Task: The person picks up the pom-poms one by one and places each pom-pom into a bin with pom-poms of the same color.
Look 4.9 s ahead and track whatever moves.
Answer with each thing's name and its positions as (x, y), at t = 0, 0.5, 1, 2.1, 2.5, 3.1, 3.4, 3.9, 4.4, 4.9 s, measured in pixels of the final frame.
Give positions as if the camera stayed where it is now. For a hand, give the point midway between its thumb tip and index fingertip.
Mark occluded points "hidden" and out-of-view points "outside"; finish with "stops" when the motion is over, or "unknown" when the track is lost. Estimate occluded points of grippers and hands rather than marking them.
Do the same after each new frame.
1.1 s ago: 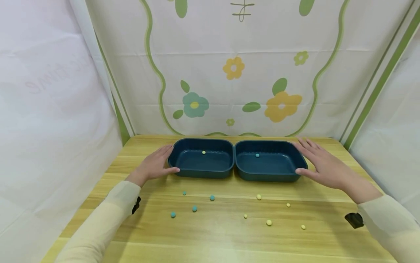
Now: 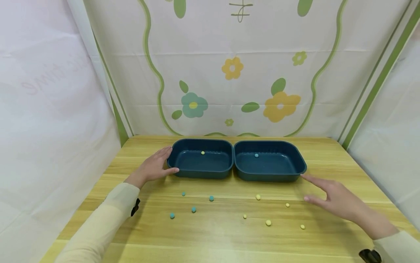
small yellow pom-pom: (303, 226) (303, 226) (303, 226) (302, 225) (303, 223) (298, 211) (292, 198) (277, 185) (260, 170) (239, 157)
right hand: (304, 189) (304, 206) (303, 220) (304, 229) (304, 229) (300, 214) (294, 202) (279, 189) (261, 173) (239, 160)

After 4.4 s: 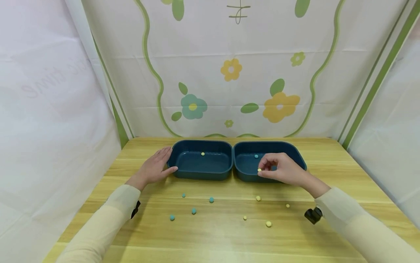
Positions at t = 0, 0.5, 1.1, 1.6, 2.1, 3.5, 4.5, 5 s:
small yellow pom-pom: (259, 170) (238, 158) (216, 154) (208, 152) (207, 152) (209, 170) stops
right hand: (260, 174) (238, 161) (216, 157) (207, 155) (206, 155) (219, 153) (259, 166) (275, 172)

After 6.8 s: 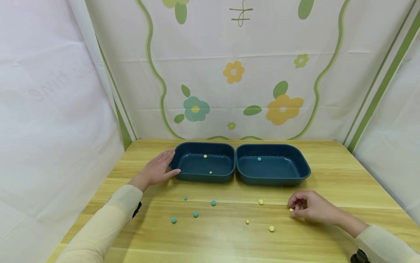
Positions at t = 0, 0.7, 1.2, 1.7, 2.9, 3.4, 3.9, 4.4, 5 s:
small yellow pom-pom: (291, 210) (291, 210) (292, 208) (290, 197) (254, 166) (240, 156) (224, 148) (216, 145) (212, 148)
right hand: (292, 213) (291, 213) (292, 212) (291, 200) (255, 168) (240, 157) (225, 149) (216, 147) (212, 149)

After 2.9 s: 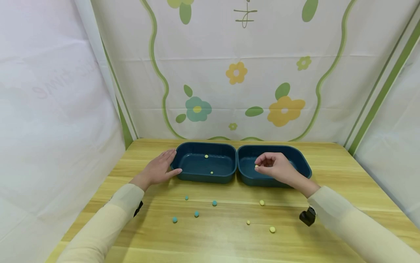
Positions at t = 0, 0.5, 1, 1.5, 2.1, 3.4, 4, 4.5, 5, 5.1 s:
small yellow pom-pom: (257, 167) (243, 156) (227, 148) (218, 146) (214, 148) (216, 159) stops
right hand: (257, 168) (242, 157) (227, 150) (218, 147) (214, 149) (214, 147) (223, 149) (239, 153) (256, 169) (259, 174)

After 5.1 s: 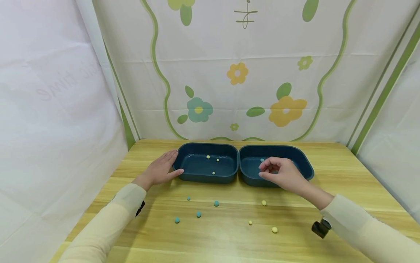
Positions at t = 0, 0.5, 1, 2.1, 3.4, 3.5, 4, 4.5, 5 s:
large yellow pom-pom: (275, 229) (275, 229) (275, 229) (274, 228) (266, 210) (264, 205) (255, 183) (242, 167) (226, 156)
right hand: (261, 174) (269, 199) (272, 219) (273, 233) (265, 214) (264, 207) (255, 187) (241, 170) (224, 158)

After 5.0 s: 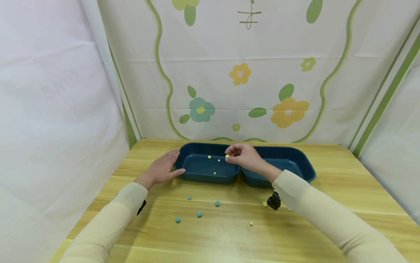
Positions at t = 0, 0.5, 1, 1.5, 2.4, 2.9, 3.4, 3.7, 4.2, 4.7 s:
large yellow pom-pom: (228, 156) (214, 154) (208, 152) (206, 154) (198, 165) stops
right hand: (226, 158) (212, 154) (206, 154) (204, 156) (203, 155) (208, 149) (219, 145) (228, 147) (242, 154) (256, 167)

